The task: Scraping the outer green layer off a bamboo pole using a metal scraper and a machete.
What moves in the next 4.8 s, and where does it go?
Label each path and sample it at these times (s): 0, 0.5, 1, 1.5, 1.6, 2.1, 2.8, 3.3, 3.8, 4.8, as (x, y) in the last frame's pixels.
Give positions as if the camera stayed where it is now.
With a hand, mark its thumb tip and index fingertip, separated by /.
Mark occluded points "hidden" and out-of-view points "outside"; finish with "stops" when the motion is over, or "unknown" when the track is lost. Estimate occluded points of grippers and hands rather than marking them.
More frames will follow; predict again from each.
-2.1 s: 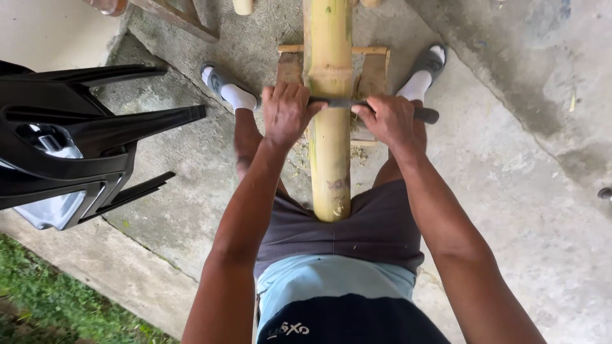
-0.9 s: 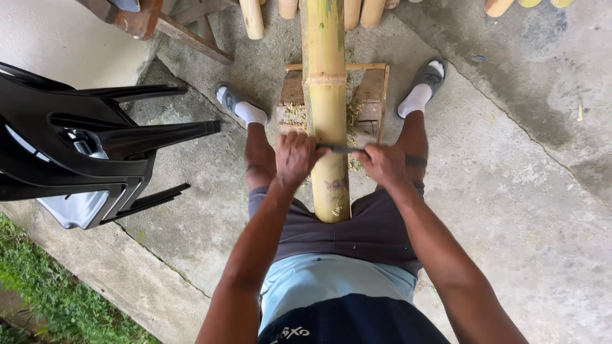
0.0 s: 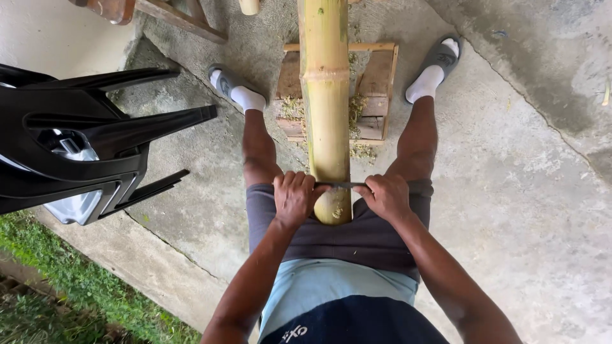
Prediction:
machete with dark handle: (350, 185) (354, 138) (359, 218) (375, 123) (374, 109) (381, 89) (372, 101) (353, 53) (346, 42) (356, 33)
thick, partly scraped bamboo pole: (325, 81) (325, 81) (325, 81) (334, 79) (337, 86) (347, 85) (345, 83) (348, 70) (344, 64) (343, 66)
left hand: (330, 187)/(309, 189) (332, 140)/(311, 136) (336, 221)/(319, 215) (342, 173)/(317, 157) (345, 178)/(329, 161) (374, 179)/(328, 167) (369, 185)/(329, 163) (398, 178)/(384, 169) stops
right hand: (353, 187)/(373, 192) (356, 141)/(377, 149) (361, 219)/(380, 219) (394, 146)/(407, 149) (390, 137)/(401, 141) (392, 118)/(401, 123) (387, 130)/(389, 140) (378, 64)/(388, 64) (374, 53)/(383, 58) (386, 43)/(395, 60)

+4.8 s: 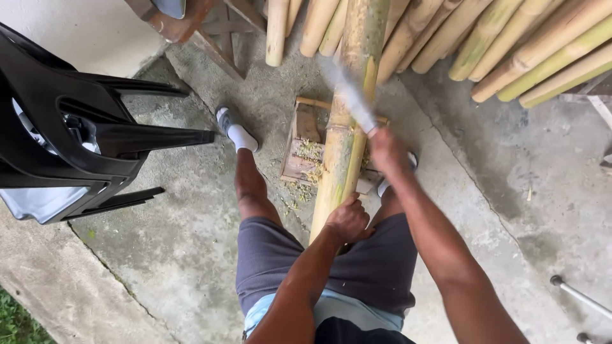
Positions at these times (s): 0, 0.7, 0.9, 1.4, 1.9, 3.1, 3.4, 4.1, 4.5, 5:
machete with dark handle: (360, 110) (335, 146) (362, 105) (344, 122) (353, 124) (369, 96) (369, 93) (355, 106) (350, 122) (370, 103)
right hand: (381, 124)/(384, 137) (356, 158)/(365, 157) (379, 129)/(382, 137) (362, 140)/(372, 146) (371, 136)/(380, 138) (377, 122)/(386, 129) (377, 126)/(383, 132) (377, 122)/(383, 133) (369, 135)/(377, 142) (373, 127)/(378, 130)

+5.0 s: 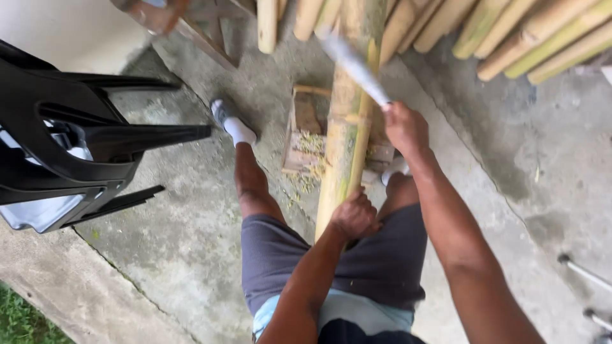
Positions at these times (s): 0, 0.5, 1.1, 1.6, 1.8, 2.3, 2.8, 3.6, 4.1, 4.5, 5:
machete with dark handle: (370, 86) (341, 138) (357, 109) (356, 138) (364, 94) (333, 157) (345, 216) (350, 222) (353, 176) (356, 131) (349, 209)
left hand: (379, 221)/(364, 210) (380, 223)/(363, 209) (380, 228)/(365, 213) (382, 220)/(365, 206) (382, 225)/(365, 212) (377, 222)/(358, 210) (312, 222)/(307, 199) (307, 213)/(301, 211) (319, 164)/(306, 167) (317, 125)/(305, 123) (311, 199)/(295, 210)
right hand: (375, 112)/(380, 115) (358, 129)/(368, 135) (371, 120)/(381, 124) (375, 129)/(382, 136) (384, 110)/(389, 117) (350, 167)/(359, 173) (350, 223)/(359, 212) (381, 222)/(385, 217) (383, 182)/(392, 182) (388, 138)/(397, 138) (382, 210)/(386, 211)

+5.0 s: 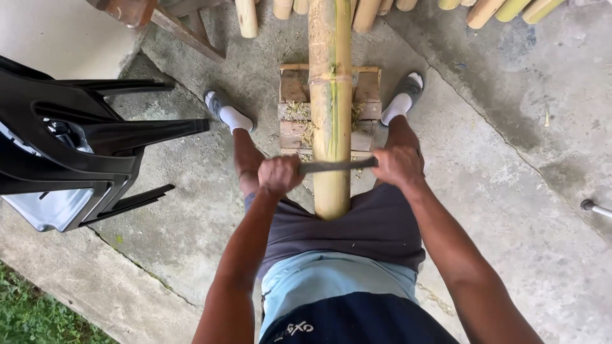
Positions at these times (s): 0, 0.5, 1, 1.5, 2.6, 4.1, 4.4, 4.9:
machete with dark handle: (344, 165) (343, 119) (339, 111) (339, 136) (340, 158) (338, 84) (341, 145) (341, 122)
left hand: (304, 160)/(289, 173) (302, 111)/(291, 124) (293, 102)/(286, 114) (294, 126)/(288, 140) (303, 153)/(293, 159) (295, 81)/(287, 85) (300, 142)/(292, 145) (306, 111)/(293, 123)
right hand: (379, 162)/(383, 162) (375, 121)/(382, 119) (374, 112)/(379, 109) (372, 129)/(379, 136) (374, 155)/(375, 153) (371, 91)/(379, 87) (371, 144)/(377, 144) (374, 124)/(381, 124)

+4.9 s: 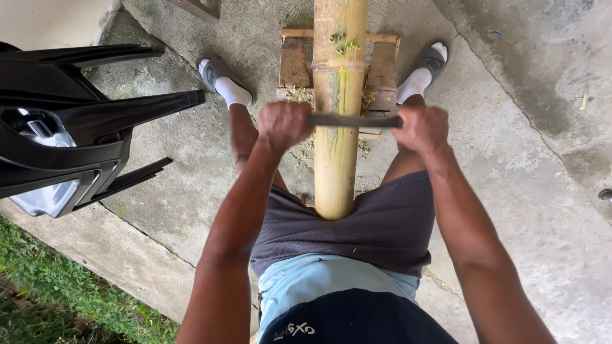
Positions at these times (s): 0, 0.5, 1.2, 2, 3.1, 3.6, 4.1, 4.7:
machete with dark handle: (354, 121) (355, 110) (357, 103) (356, 129) (358, 94) (347, 84) (349, 69) (357, 158)
left hand: (313, 111)/(298, 124) (309, 100)/(296, 113) (315, 88)/(301, 105) (309, 121)/(301, 130) (307, 79)/(296, 88) (307, 90)/(290, 84) (321, 69)/(299, 62) (330, 160)/(306, 160)
right hand: (392, 122)/(401, 123) (392, 115)/(400, 109) (399, 106)/(405, 106) (393, 128)/(399, 128) (399, 91)/(408, 89) (370, 85)/(385, 85) (366, 79)/(390, 83) (369, 162)/(393, 170)

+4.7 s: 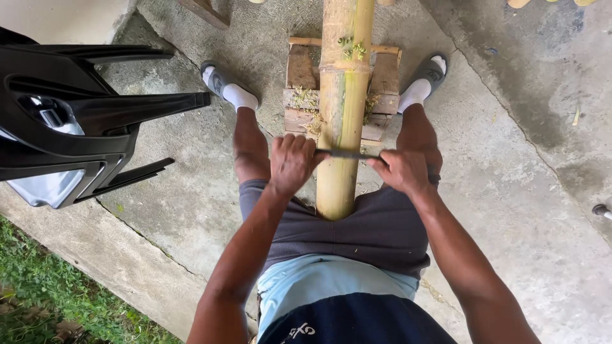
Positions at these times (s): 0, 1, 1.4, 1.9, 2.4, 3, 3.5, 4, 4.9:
machete with dark handle: (356, 156) (346, 107) (350, 153) (351, 86) (353, 163) (356, 83) (347, 182) (349, 68) (356, 69)
left hand: (330, 155)/(307, 155) (317, 111)/(298, 106) (318, 152)/(300, 149) (326, 88)/(303, 82) (323, 162)/(306, 158) (320, 85)/(302, 76) (315, 179)/(297, 176) (313, 70)/(293, 63) (318, 69)/(298, 69)
right hand: (368, 161)/(390, 170) (360, 114)/(387, 121) (362, 156)/(385, 163) (367, 92)/(396, 98) (365, 169)/(390, 177) (366, 90)/(393, 96) (355, 189)/(377, 192) (359, 75)/(386, 81) (365, 79)/(393, 89)

